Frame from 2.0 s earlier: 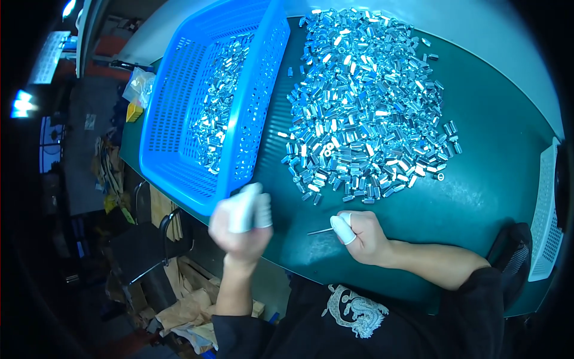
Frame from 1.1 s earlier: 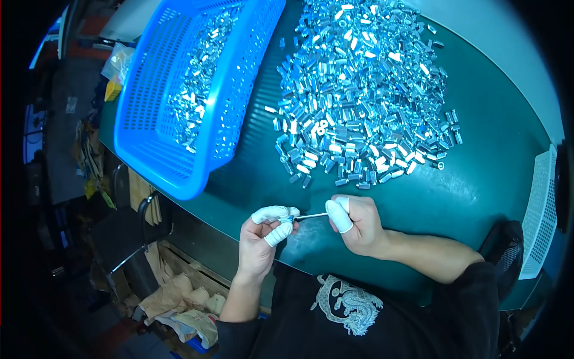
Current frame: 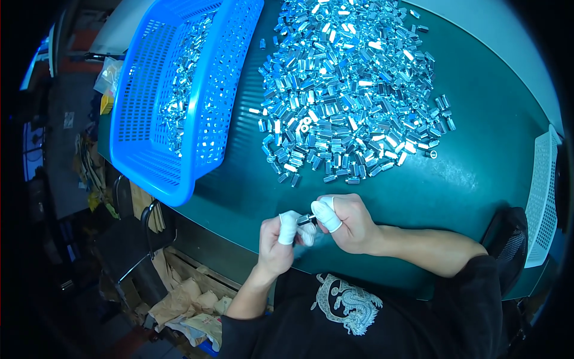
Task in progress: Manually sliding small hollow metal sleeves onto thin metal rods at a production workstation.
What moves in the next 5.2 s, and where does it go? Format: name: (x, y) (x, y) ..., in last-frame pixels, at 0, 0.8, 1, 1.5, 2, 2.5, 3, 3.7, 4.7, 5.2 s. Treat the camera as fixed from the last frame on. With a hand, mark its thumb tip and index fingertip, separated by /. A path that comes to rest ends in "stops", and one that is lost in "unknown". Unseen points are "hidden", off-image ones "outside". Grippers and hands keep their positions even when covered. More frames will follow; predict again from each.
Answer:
small metal sleeve: hidden hidden hidden (270, 206) (281, 223) (297, 219) (312, 215) (295, 218) hidden hidden
left hand: (302, 231)/(308, 227) (161, 167)/(134, 153) (263, 180)/(258, 169) (272, 210)/(267, 202) (291, 229)/(286, 213) (306, 226)/(301, 214) (323, 218)/(318, 209) (299, 223)/(290, 220) (283, 165)/(271, 151) (274, 166)/(273, 158)
right hand: (314, 210)/(323, 222) (311, 210)/(330, 222) (313, 213)/(331, 224) (314, 210)/(333, 222) (314, 211)/(330, 222) (318, 209)/(331, 223) (321, 202)/(327, 220) (316, 198)/(324, 219) (312, 205)/(328, 217) (311, 207)/(327, 218)

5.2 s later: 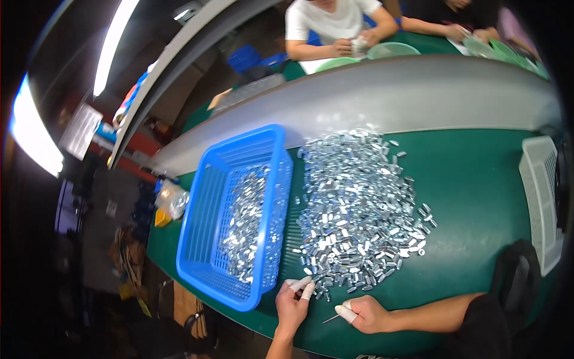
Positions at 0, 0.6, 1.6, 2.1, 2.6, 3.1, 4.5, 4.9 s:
small metal sleeve: (313, 280) (318, 326) (331, 321) hidden hidden hidden hidden hidden
small metal sleeve: hidden hidden hidden (310, 291) (309, 291) (314, 321) (334, 315) (330, 324)
left hand: (311, 287)/(310, 281) (315, 328)/(314, 320) (325, 321)/(332, 323) (240, 307)/(229, 302) (307, 293)/(303, 284) (317, 325)/(315, 317) (329, 323)/(332, 308) (334, 325)/(330, 319)

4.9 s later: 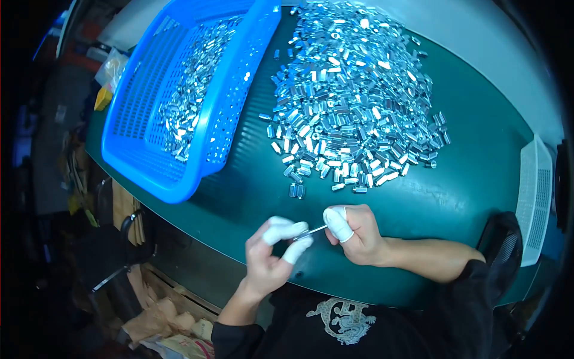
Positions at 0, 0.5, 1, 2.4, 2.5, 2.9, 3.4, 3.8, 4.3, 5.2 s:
thin metal rod: (315, 230) (306, 226) (306, 227) (308, 220) (313, 214) (316, 214) (318, 211) (315, 216) (313, 227) (307, 221)
small metal sleeve: hidden hidden hidden (307, 199) (307, 199) (314, 200) (285, 218) (288, 220) (315, 227) hidden
left hand: (305, 238)/(302, 228) (158, 167)/(137, 148) (253, 138)/(261, 111) (282, 215)/(279, 210) (278, 212)/(275, 206) (311, 208)/(306, 195) (281, 222)/(279, 206) (284, 222)/(282, 206) (312, 234)/(306, 223) (210, 212)/(197, 204)
right hand: (330, 210)/(337, 235) (320, 213)/(332, 233) (319, 216)/(332, 236) (327, 207)/(333, 232) (332, 204)/(337, 230) (341, 202)/(342, 230) (342, 199)/(343, 226) (339, 202)/(339, 229) (325, 211)/(331, 234) (327, 203)/(334, 233)

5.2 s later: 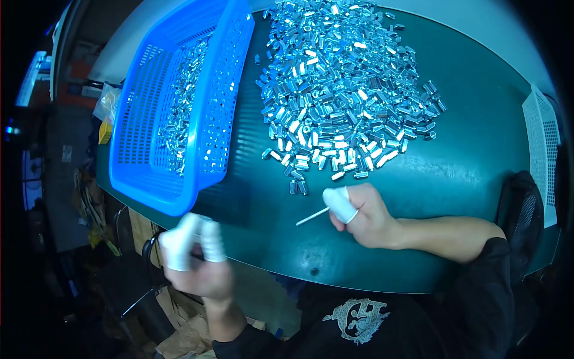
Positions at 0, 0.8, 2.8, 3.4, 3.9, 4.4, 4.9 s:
thin metal rod: (314, 215) (320, 205) (320, 213) (315, 219) (313, 223) (312, 210) (320, 214)
small metal sleeve: (266, 153) (263, 180) (314, 216) hidden hidden hidden hidden
small metal sleeve: (275, 156) (275, 156) (275, 156) (275, 156) (277, 162) (292, 221) (308, 221)
left hand: (216, 218)/(201, 212) (266, 188)/(261, 175) (315, 221)/(314, 213) (173, 189)/(149, 175) (271, 173)/(274, 157) (293, 228)/(287, 215) (309, 228)/(304, 217)
right hand: (330, 194)/(344, 224) (337, 191)/(347, 219) (328, 197)/(339, 226) (327, 200)/(343, 229) (325, 204)/(342, 230) (329, 194)/(341, 225) (331, 196)/(342, 226)

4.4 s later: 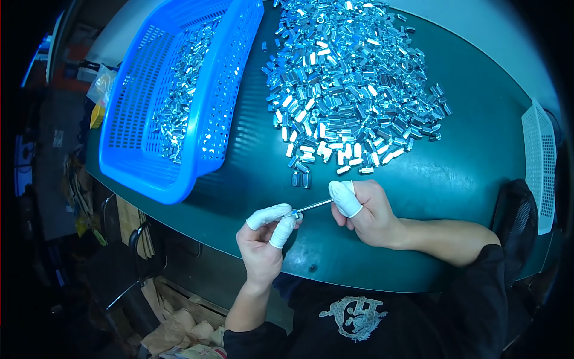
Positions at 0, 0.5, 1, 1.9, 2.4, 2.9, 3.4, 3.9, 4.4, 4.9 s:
thin metal rod: (316, 205) (324, 209) (325, 206) (306, 220) (311, 220) (311, 215) (310, 206) (323, 208) (324, 209) (316, 213)
small metal sleeve: (292, 215) (310, 216) (309, 212) (282, 227) hidden hidden hidden hidden hidden hidden
small metal sleeve: (296, 179) (296, 179) (296, 179) (296, 179) (296, 179) (289, 184) (280, 212) (304, 215) (317, 211) (168, 197)
left hand: (293, 223)/(287, 209) (310, 223)/(305, 211) (317, 219)/(311, 209) (283, 228)/(274, 216) (244, 184)/(233, 173) (289, 192)/(287, 172) (280, 219)/(280, 205) (308, 222)/(307, 209) (319, 217)/(314, 205) (178, 201)/(167, 189)
right hand: (335, 188)/(344, 221) (337, 190)/(345, 222) (340, 187)/(346, 220) (326, 203)/(342, 234) (330, 204)/(342, 226) (327, 204)/(340, 219) (332, 194)/(342, 218) (339, 194)/(348, 216) (333, 197)/(346, 216) (341, 191)/(348, 219)

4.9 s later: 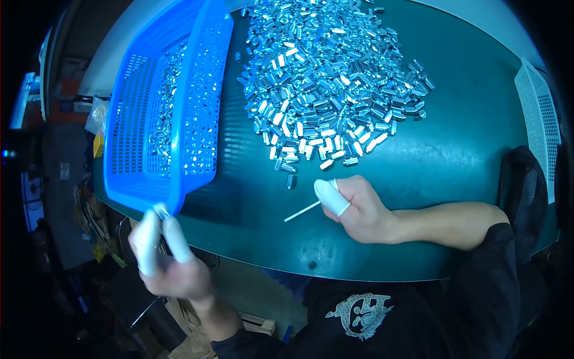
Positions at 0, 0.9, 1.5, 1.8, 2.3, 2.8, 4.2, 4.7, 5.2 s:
thin metal rod: (304, 211) (309, 195) (312, 201) (316, 199) (307, 199) (307, 199) (321, 195) (311, 183) (308, 205)
small metal sleeve: (291, 181) (286, 202) (297, 209) (312, 202) (187, 202) hidden hidden hidden hidden
small metal sleeve: hidden (279, 164) (279, 164) (279, 164) (279, 164) (279, 164) (315, 199) hidden hidden
left hand: (172, 214)/(160, 205) (293, 209)/(289, 193) (303, 213)/(301, 198) (320, 209)/(314, 198) (190, 207)/(175, 193) (282, 174)/(274, 170) (314, 205)/(312, 199) (242, 210)/(230, 209) (290, 177)/(277, 168)
right hand: (325, 186)/(339, 212) (327, 177)/(344, 201) (326, 182)/(342, 204) (319, 185)/(329, 205) (324, 176)/(341, 203) (324, 179)/(341, 204) (323, 179)/(337, 202) (334, 160)/(344, 197) (323, 187)/(338, 204)

